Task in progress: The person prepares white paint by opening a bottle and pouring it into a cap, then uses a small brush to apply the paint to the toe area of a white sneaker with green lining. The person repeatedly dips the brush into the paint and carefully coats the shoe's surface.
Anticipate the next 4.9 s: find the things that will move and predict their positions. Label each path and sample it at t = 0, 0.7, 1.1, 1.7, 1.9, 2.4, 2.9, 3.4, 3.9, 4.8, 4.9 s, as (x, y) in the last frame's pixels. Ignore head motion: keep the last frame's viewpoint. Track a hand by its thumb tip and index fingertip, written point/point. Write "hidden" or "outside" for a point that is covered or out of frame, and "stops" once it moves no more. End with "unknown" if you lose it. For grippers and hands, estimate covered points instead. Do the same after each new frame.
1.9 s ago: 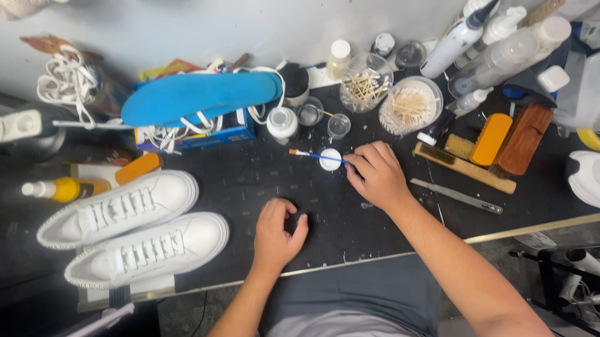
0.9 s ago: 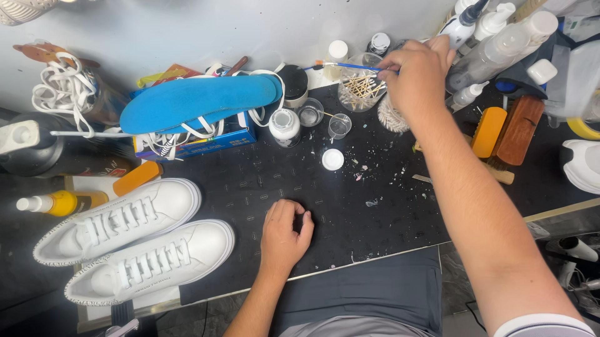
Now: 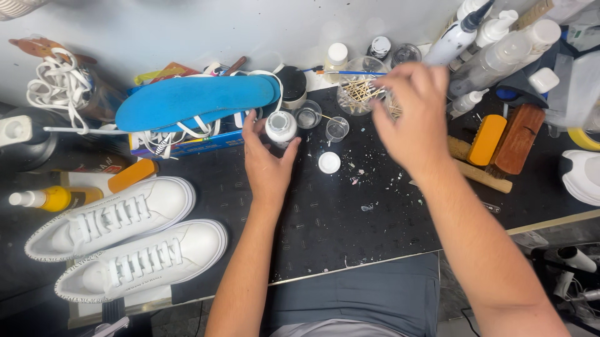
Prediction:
white paint bottle with black label: (281, 130) (373, 141) (354, 146) (352, 153) (352, 156) (349, 154) stops
white bottle cap: (329, 163) (329, 163) (322, 162) (323, 164) (322, 165) (320, 166) stops
left hand: (300, 139)/(250, 107) (343, 187)/(298, 128) (331, 175)/(301, 132) (332, 177)/(302, 132) (332, 176)/(302, 132) (332, 176)/(301, 130) (337, 178)/(307, 135) (341, 177)/(321, 138) (328, 177)/(304, 134) (329, 174)/(300, 127) (329, 174)/(300, 127)
right hand: (376, 103)/(379, 89) (391, 153)/(391, 122) (357, 158)/(372, 120) (348, 174)/(373, 131) (342, 174)/(367, 132) (346, 169)/(364, 128) (348, 178)/(364, 130) (341, 171)/(357, 129) (343, 171)/(363, 132) stops

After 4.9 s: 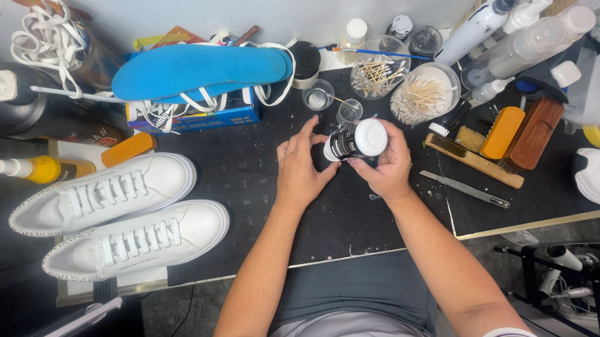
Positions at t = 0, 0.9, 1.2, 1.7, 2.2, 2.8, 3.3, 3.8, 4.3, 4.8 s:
white paint bottle with black label: (356, 141) (367, 134) (361, 138) (363, 140) (371, 135) (366, 140) (371, 143) (343, 126) (283, 104) (285, 105)
white bottle cap: (330, 151) (331, 153) (332, 153) (332, 153) (333, 153) (331, 150) (326, 150) (304, 164) stops
left hand: (341, 162)/(316, 110) (340, 164)/(312, 112) (341, 162)/(316, 111) (344, 160)/(318, 104) (338, 166)/(312, 118) (335, 165)/(311, 118) (331, 164)/(308, 117) (310, 179)/(292, 138) (310, 177)/(289, 148) (312, 179)/(292, 153)
right hand: (354, 160)/(377, 120) (367, 153)/(391, 116) (360, 157)/(383, 118) (358, 159)/(382, 120) (373, 150)/(403, 109) (364, 159)/(395, 121) (375, 161)/(397, 140) (336, 151)/(355, 106) (281, 126)/(290, 86) (287, 131)/(298, 82)

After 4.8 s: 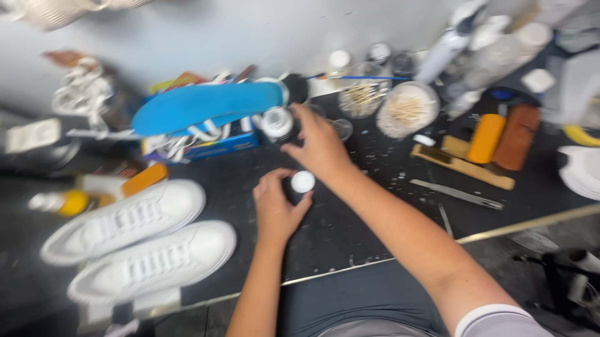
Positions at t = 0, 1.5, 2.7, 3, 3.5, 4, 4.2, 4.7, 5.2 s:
white bottle cap: (303, 183) (312, 183) (312, 183) (312, 183) (312, 183) (312, 183) (311, 175) (334, 161) (330, 162)
white sneaker with green lining: hidden hidden (310, 248) (280, 256) (338, 285) (409, 243) (409, 229) (367, 234) (323, 218)
left hand: (310, 193)/(290, 170) (299, 230)/(263, 169) (206, 253)/(284, 165) (180, 231)/(278, 180) (324, 195)/(374, 226) (327, 198)/(301, 167) (322, 190)/(303, 156) (338, 179)/(330, 145) (254, 204)/(258, 188)

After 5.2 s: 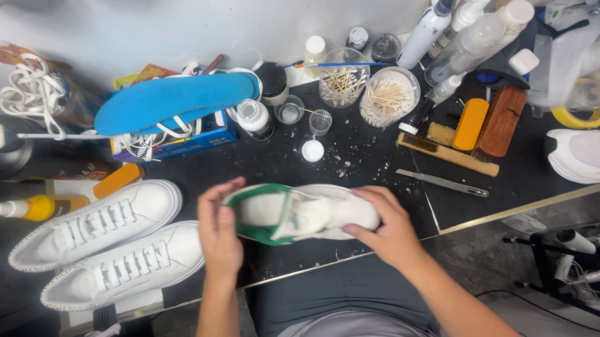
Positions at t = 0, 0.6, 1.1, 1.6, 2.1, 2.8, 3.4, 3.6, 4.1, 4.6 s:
small blue paintbrush: (341, 65) (341, 65) (327, 64) (330, 67) (359, 169) (351, 154) (350, 152) (355, 151) (359, 188) (344, 199)
white sneaker with green lining: (300, 213) (250, 203) stops
left hand: (224, 203)/(230, 186) (157, 206)/(168, 186) (220, 249)/(212, 263) (213, 243)/(215, 242) (258, 267)/(265, 260) (271, 213)/(278, 194) (278, 208)/(284, 188) (279, 208)/(285, 188) (275, 208)/(283, 187) (275, 213)/(284, 185)
right hand: (348, 229)/(355, 193) (343, 129)/(347, 115) (337, 68)/(336, 62) (347, 70)/(347, 69) (363, 172)/(349, 160) (344, 154)/(333, 150) (344, 152)/(334, 150) (351, 151)/(341, 147) (358, 188)/(349, 184) (338, 201)/(331, 196)

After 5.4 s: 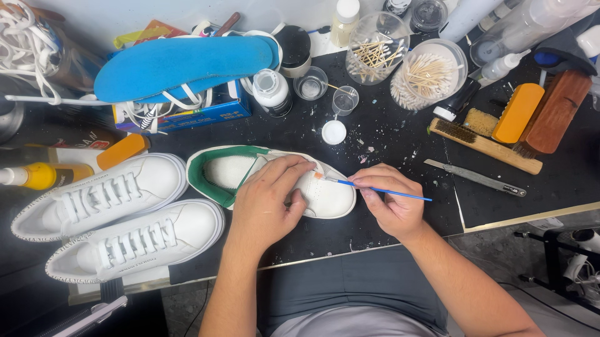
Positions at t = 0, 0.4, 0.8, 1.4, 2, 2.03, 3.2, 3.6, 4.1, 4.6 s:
small blue paintbrush: (373, 188) (386, 194) (390, 137) (380, 127) (391, 175) (388, 178) (370, 201) (366, 207) (403, 148) (378, 128)
left hand: (297, 196)/(309, 166) (297, 198)/(311, 167) (294, 208)/(309, 174) (291, 219)/(305, 161) (297, 227)/(306, 155) (297, 227)/(305, 156) (292, 230)/(300, 157) (295, 230)/(305, 158) (300, 230)/(305, 153) (294, 230)/(309, 158)
right hand: (364, 186)/(360, 181) (375, 189)/(372, 185) (380, 137)/(380, 131) (371, 127)/(368, 124) (390, 176)/(385, 169) (386, 181)/(381, 174) (363, 202)/(360, 197) (358, 209)/(354, 205) (391, 150)/(389, 144) (370, 129)/(367, 124)

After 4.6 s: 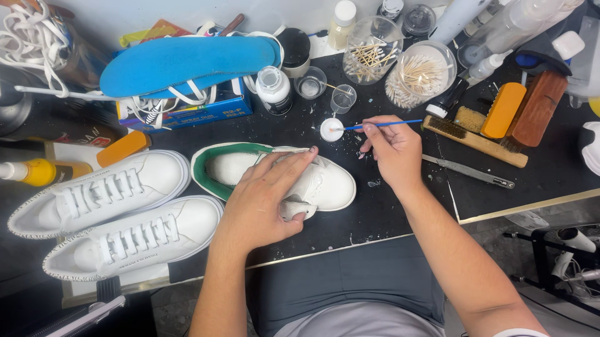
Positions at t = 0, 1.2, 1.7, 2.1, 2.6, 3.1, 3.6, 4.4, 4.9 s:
small blue paintbrush: (376, 124) (372, 190) (378, 191) (373, 196) (384, 188) (384, 177) (386, 130) (376, 129) (392, 168)
left hand: (298, 220)/(314, 149) (305, 218)/(298, 175) (304, 217)/(295, 179) (305, 217)/(291, 185) stops
right hand: (368, 126)/(365, 121) (370, 194)/(365, 188) (371, 196)/(365, 190) (368, 199)/(362, 193) (375, 192)/(370, 187) (376, 182)/(373, 175) (376, 133)/(376, 126) (367, 128)/(365, 127) (389, 170)/(388, 163)

